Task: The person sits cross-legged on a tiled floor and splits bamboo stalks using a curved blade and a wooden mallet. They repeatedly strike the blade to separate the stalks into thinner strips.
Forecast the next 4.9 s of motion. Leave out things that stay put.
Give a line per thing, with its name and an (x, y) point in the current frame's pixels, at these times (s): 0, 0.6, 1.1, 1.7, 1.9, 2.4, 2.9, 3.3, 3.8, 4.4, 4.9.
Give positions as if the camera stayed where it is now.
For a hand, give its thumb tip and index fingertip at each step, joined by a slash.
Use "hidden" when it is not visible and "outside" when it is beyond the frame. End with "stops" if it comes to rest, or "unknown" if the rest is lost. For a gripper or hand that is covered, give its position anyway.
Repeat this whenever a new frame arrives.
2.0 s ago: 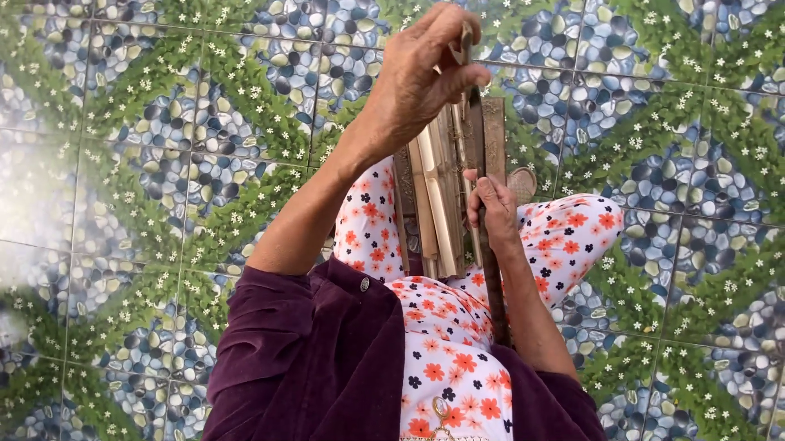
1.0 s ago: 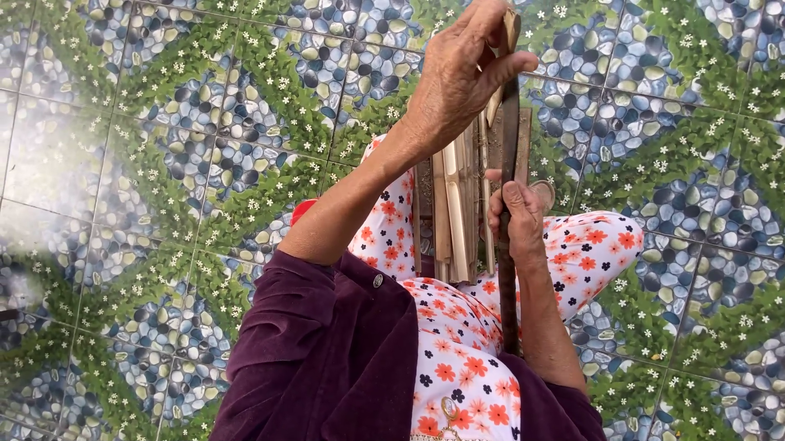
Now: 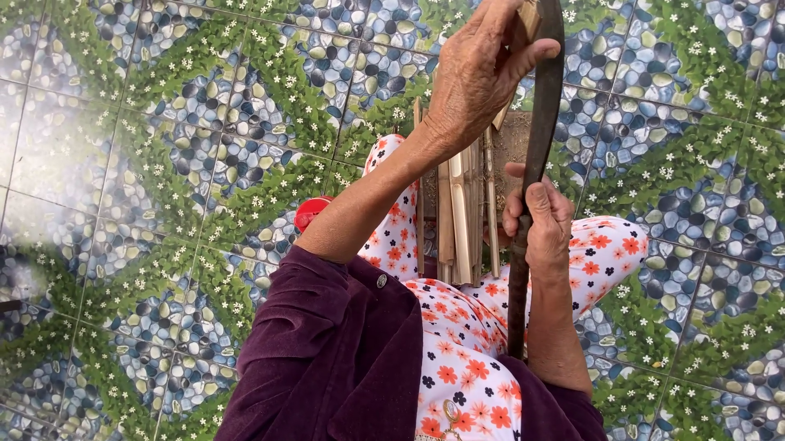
long-handled curved billhook: (526, 208) (505, 222) (515, 215) (505, 221) (513, 209) (503, 216) (522, 213) (525, 215) (523, 214) (519, 217) (497, 213)
split bamboo strip: (513, 61) (509, 68) (511, 70) (504, 69) (511, 70) (507, 70) (503, 77) (512, 110) (506, 116) (501, 89) (495, 81)
left hand: (552, 48)/(533, 8) (539, 44)/(514, 42) (536, 44)/(515, 34) (524, 32)/(497, 41) (536, 46)/(522, 43) (531, 48)/(506, 50) (525, 50)/(506, 46) (535, 93)/(526, 78) (528, 94)/(517, 96) (508, 62)/(503, 59) (511, 87)/(497, 68)
right hand: (534, 184)/(508, 169) (507, 188)/(491, 185) (521, 188)/(498, 171) (507, 183)/(493, 178) (517, 176)/(498, 166) (507, 173)/(491, 170) (528, 170)/(511, 166) (535, 172)/(517, 167) (531, 175)/(514, 169) (523, 181)/(506, 175) (499, 185)/(484, 173)

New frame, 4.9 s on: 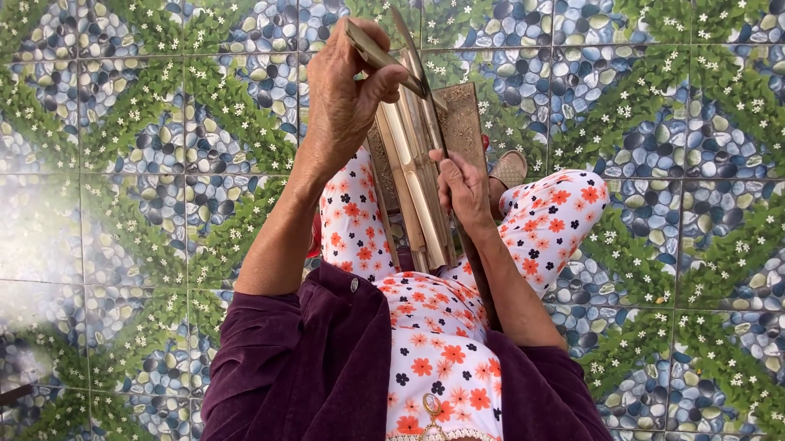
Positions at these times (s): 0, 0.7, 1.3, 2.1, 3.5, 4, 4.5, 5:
split bamboo strip: (386, 61) (387, 67) (375, 50) (362, 45) (372, 52) (365, 56) (376, 55) (368, 50)
left hand: (402, 64)/(387, 48) (386, 57)/(374, 47) (372, 22)/(353, 30) (344, 9)/(330, 19) (360, 29)/(359, 27) (376, 50)/(359, 36) (378, 36)/(371, 36) (363, 25)/(351, 28)

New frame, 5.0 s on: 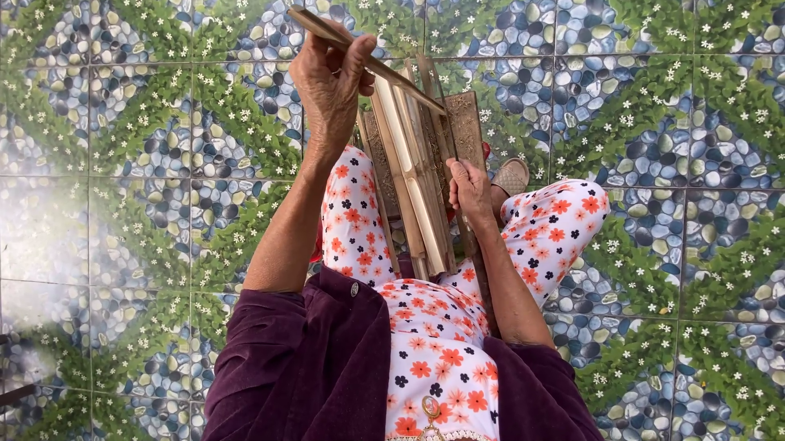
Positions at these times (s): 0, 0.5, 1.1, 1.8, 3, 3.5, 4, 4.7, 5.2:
long-handled curved billhook: (462, 202) (451, 192) (459, 193) (473, 191) (501, 185) (494, 211) (542, 175) (547, 166) (544, 175)
split bamboo strip: (370, 62) (375, 67) (356, 77) (329, 87) (382, 183) (391, 166) (397, 172) (400, 182) (396, 187)
left hand: (366, 39)/(354, 41) (374, 44)/(367, 47) (381, 77)/(384, 70) (362, 83)/(360, 76) (395, 165)/(398, 140) (399, 171)/(403, 163) (400, 183)/(411, 166) (404, 194)/(414, 164) (404, 188)/(411, 158)
right hand: (454, 163)/(445, 159) (441, 166)/(428, 154) (453, 163)/(445, 158) (462, 159)/(460, 150) (501, 139)/(481, 171) (434, 190)/(432, 164) (491, 118)/(492, 97) (501, 107)/(503, 94) (489, 116)/(494, 108)

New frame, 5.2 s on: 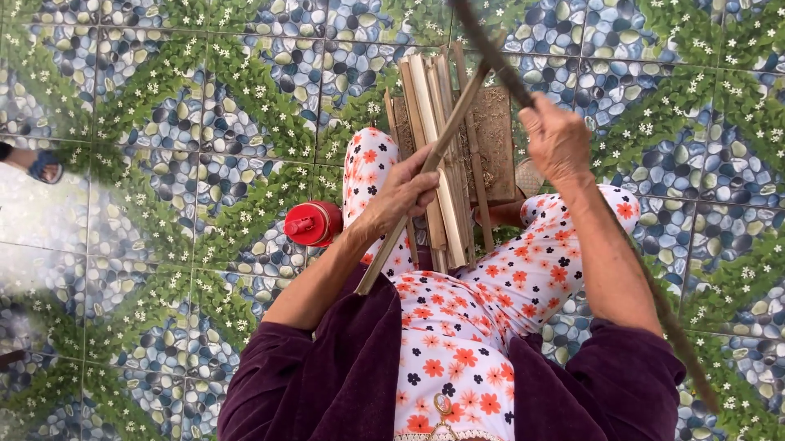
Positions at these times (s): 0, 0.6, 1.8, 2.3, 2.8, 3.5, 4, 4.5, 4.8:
long-handled curved billhook: (574, 174) (561, 185) (555, 196) (564, 185) (578, 172) (580, 172) (575, 181) (559, 197) (596, 171)
split bamboo strip: (424, 175) (428, 153) (431, 141) (436, 143) (427, 168) (425, 173) (431, 165) (431, 153) (416, 159)
left hand: (434, 176)/(442, 147) (436, 159)/(433, 134) (437, 157)/(442, 166) (433, 154)/(445, 148) (425, 172)/(439, 161) (421, 161)/(443, 156) (423, 162)/(442, 153) (435, 167)/(444, 152) (414, 179)/(431, 145)
right hand: (524, 110)/(528, 102) (498, 140)/(504, 125) (480, 170)/(484, 149) (501, 149)/(503, 133) (527, 113)/(535, 100) (532, 114)/(534, 101) (512, 137)/(517, 119) (490, 172)/(493, 153) (563, 104)/(564, 97)

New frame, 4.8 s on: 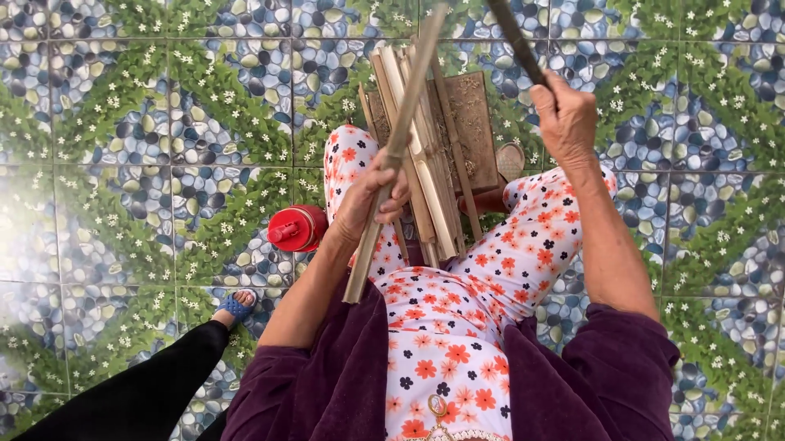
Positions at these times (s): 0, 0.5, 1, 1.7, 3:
long-handled curved billhook: (574, 149) (583, 150) (581, 156) (578, 163) (568, 172)
split bamboo strip: (396, 152) (399, 132) (446, 135) (439, 137) (431, 143)
left hand: (395, 172)/(410, 136) (409, 150)/(381, 106) (450, 156)/(433, 111) (458, 159)/(452, 123) (410, 173)/(393, 142)
right hand: (537, 86)/(537, 78) (544, 91)/(547, 75) (531, 100)/(536, 89) (527, 104)/(534, 94) (503, 132)/(517, 112)

